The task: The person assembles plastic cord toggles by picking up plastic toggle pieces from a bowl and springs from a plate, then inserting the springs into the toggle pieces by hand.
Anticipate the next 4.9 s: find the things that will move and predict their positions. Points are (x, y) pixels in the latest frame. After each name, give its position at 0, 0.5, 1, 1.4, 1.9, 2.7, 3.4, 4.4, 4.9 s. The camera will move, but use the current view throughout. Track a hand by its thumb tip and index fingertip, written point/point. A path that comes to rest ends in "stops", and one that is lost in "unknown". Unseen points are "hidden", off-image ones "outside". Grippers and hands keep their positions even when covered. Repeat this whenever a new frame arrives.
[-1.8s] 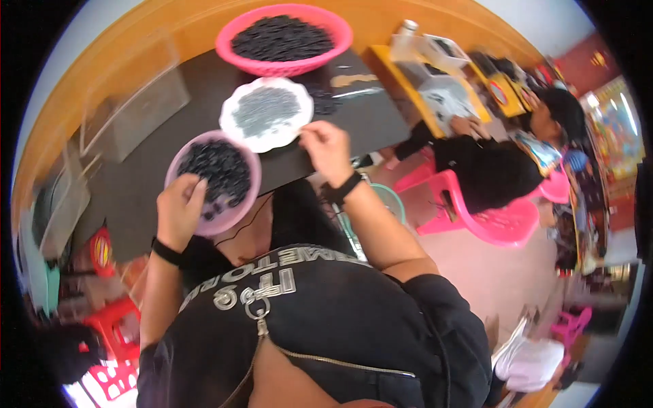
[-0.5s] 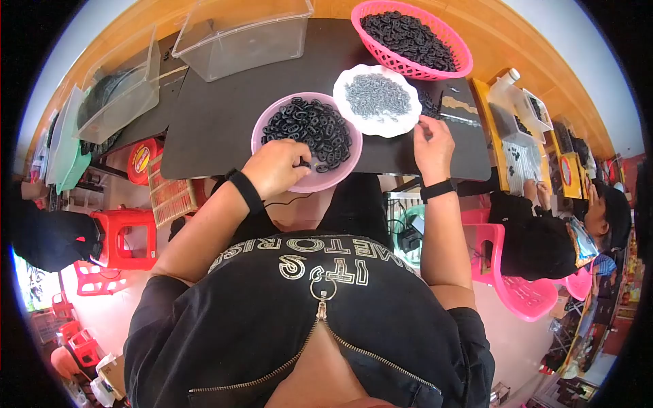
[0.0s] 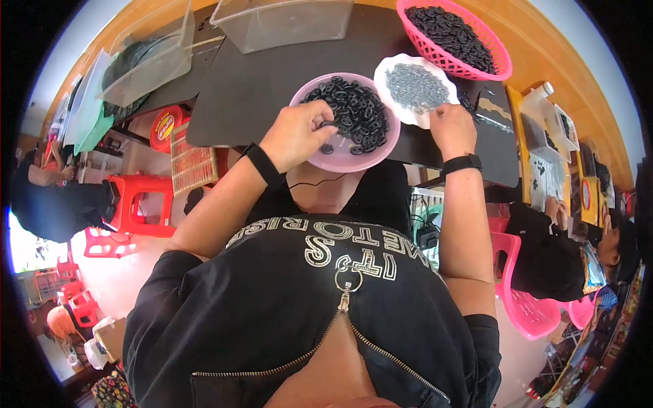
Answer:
left hand: (332, 132)/(326, 123) (306, 110)/(308, 103) (326, 146)/(321, 142) (329, 146)/(325, 137) (327, 124)/(325, 122) (321, 143)/(320, 142) (348, 145)/(351, 138) (336, 144)/(341, 135) (336, 144)/(338, 138)
right hand: (437, 111)/(441, 115) (433, 114)/(438, 115) (431, 115)/(433, 115) (446, 111)/(446, 111) (460, 115)/(456, 107) (459, 117)/(456, 111) (452, 117)/(454, 116) stops

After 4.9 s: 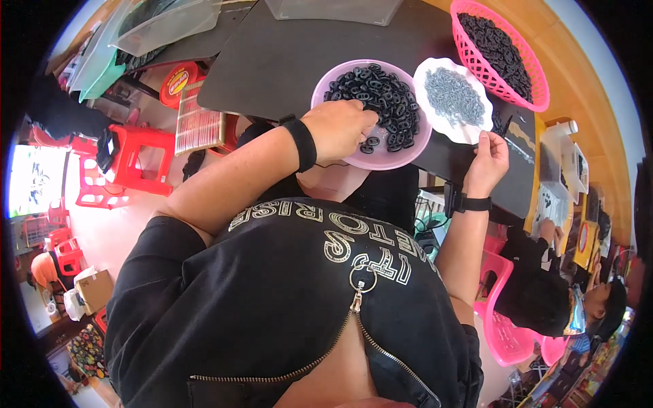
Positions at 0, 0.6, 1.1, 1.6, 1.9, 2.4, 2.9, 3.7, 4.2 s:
black plastic toggle plunger: (372, 130) (385, 133) (390, 150) (387, 152) (386, 154) (361, 104) (364, 109) (389, 131) (392, 138)
left hand: (361, 133)/(363, 128) (380, 137)/(391, 130) (382, 152)/(389, 143) (382, 154)/(386, 146) (383, 157)/(386, 150) (355, 110)/(363, 100) (362, 115)/(370, 107) (384, 136)/(393, 127) (386, 139)/(395, 131)
right hand: (483, 132)/(484, 133) (447, 143)/(446, 141) unknown

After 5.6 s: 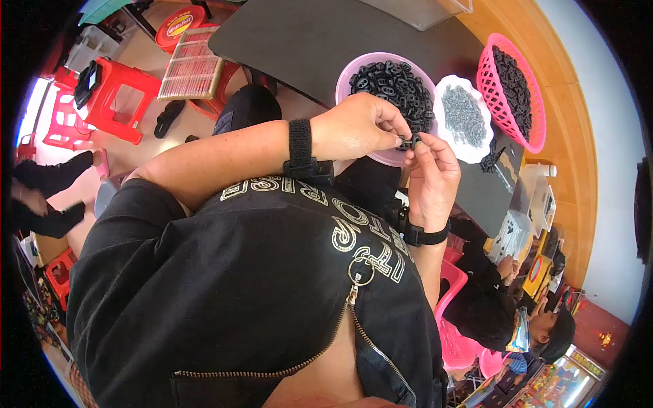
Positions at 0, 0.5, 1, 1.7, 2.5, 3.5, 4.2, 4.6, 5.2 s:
left hand: (397, 141)/(403, 137) (398, 139)/(405, 133) (399, 140)/(407, 134) (410, 133)/(408, 140) (405, 141)/(402, 148) (375, 133)/(378, 128) (383, 69)/(385, 69) (372, 83)/(380, 72) (369, 92)/(377, 81)
right hand: (420, 144)/(423, 133) (414, 143)/(415, 132) (412, 143)/(415, 130) (400, 149)/(415, 127) (401, 149)/(410, 136) (457, 142)/(463, 135) (394, 138)/(395, 133) (374, 126)/(376, 118) (379, 127)/(380, 120)

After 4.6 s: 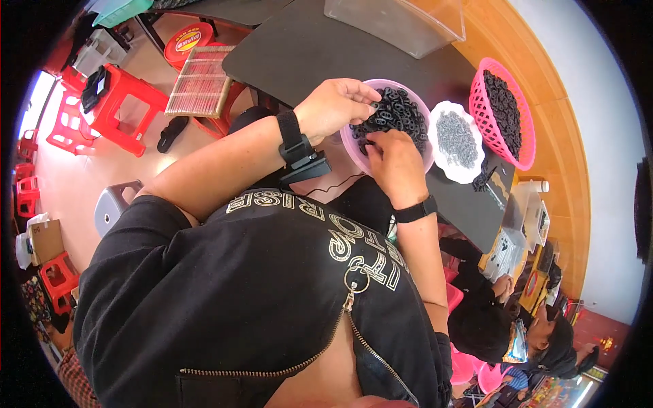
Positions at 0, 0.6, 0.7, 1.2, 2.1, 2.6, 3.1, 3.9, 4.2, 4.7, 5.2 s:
black plastic toggle plunger: (374, 105) (374, 113) (374, 116) (376, 120) (404, 138) (388, 132) (383, 124) (384, 132) (392, 144) (401, 156) (398, 161)
left hand: (373, 110)/(380, 100) (369, 118)/(377, 108) (369, 120)/(377, 111) (372, 124)/(379, 118) (403, 136)/(399, 139) (386, 126)/(389, 126) (378, 129)/(382, 123) (379, 136)/(384, 132) (386, 148)/(391, 143) (396, 159)/(400, 156) (393, 163)/(397, 161)
right hand: (374, 150)/(375, 143) (378, 151)/(379, 145) (380, 153)/(383, 149) (381, 151)/(383, 147) (415, 160)/(418, 153) (386, 153)/(388, 155) (396, 153)/(396, 153) (391, 154)/(396, 155) (407, 155)/(408, 151) (407, 161)/(405, 156) (402, 162)/(398, 166)

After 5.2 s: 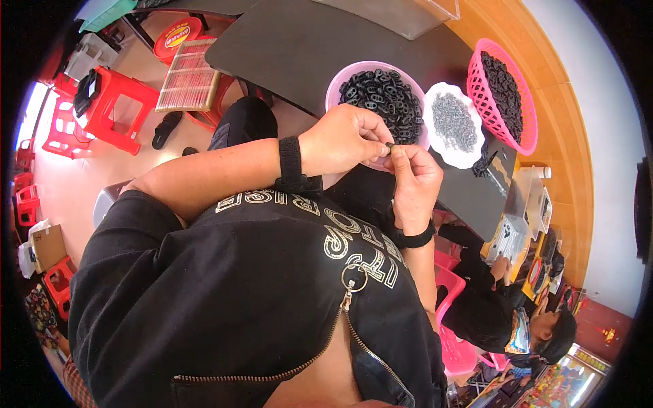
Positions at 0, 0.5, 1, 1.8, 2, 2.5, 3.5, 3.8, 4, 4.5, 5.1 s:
black plastic toggle plunger: (390, 146) (392, 137) (394, 133) (380, 122) (380, 122) (385, 129) (389, 136) (391, 138) (391, 136) (393, 140) (395, 146)
black oval toggle shell: hidden hidden hidden (407, 126) (415, 129) (408, 141) (395, 135) (395, 137) (393, 135) (394, 139) (396, 147)
left hand: (385, 149)/(389, 146) (387, 140)/(388, 140) (386, 133)/(393, 129) (375, 130)/(384, 122) (378, 130)/(386, 122) (380, 135)/(389, 128) (385, 142)/(392, 135) (384, 141)/(392, 134) (381, 140)/(389, 132) (385, 138)/(392, 134) (392, 136)/(390, 147)
right hand: (395, 147)/(390, 151) (407, 148)/(407, 139) (404, 144)/(405, 128) (405, 127)/(410, 125) (412, 134)/(413, 125) (411, 143)/(412, 129) (398, 141)/(399, 129) (398, 142)/(400, 128) (393, 144)/(396, 127) (386, 149)/(400, 127) (385, 153)/(399, 131)

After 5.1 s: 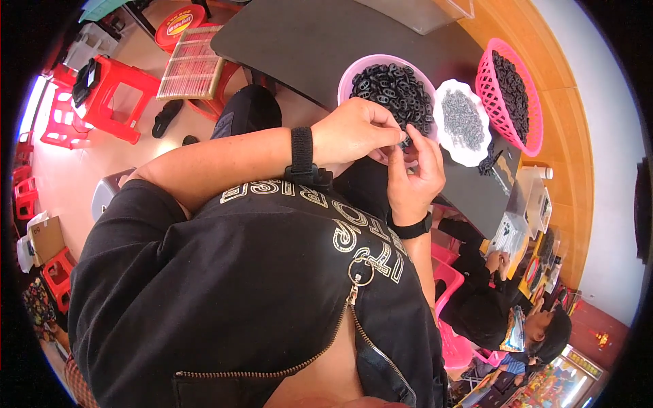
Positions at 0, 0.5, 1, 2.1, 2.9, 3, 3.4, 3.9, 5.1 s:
black plastic toggle piece: hidden hidden hidden hidden (403, 116) (407, 122) (410, 123) (369, 98) hidden
left hand: (405, 132)/(401, 143) (404, 134)/(400, 145) (403, 135)/(401, 147) (374, 134)/(375, 127) (400, 122)/(408, 116) (404, 127)/(412, 122) (407, 128)/(414, 124) (369, 105)/(376, 99) (410, 121)/(413, 120)
right hand: (396, 148)/(410, 126) (394, 147)/(409, 129) (397, 145)/(407, 134) (451, 134)/(461, 125) (461, 134)/(461, 125) (443, 136)/(445, 125) (410, 140)/(416, 132) (460, 160)/(460, 154) (436, 155)/(433, 150)

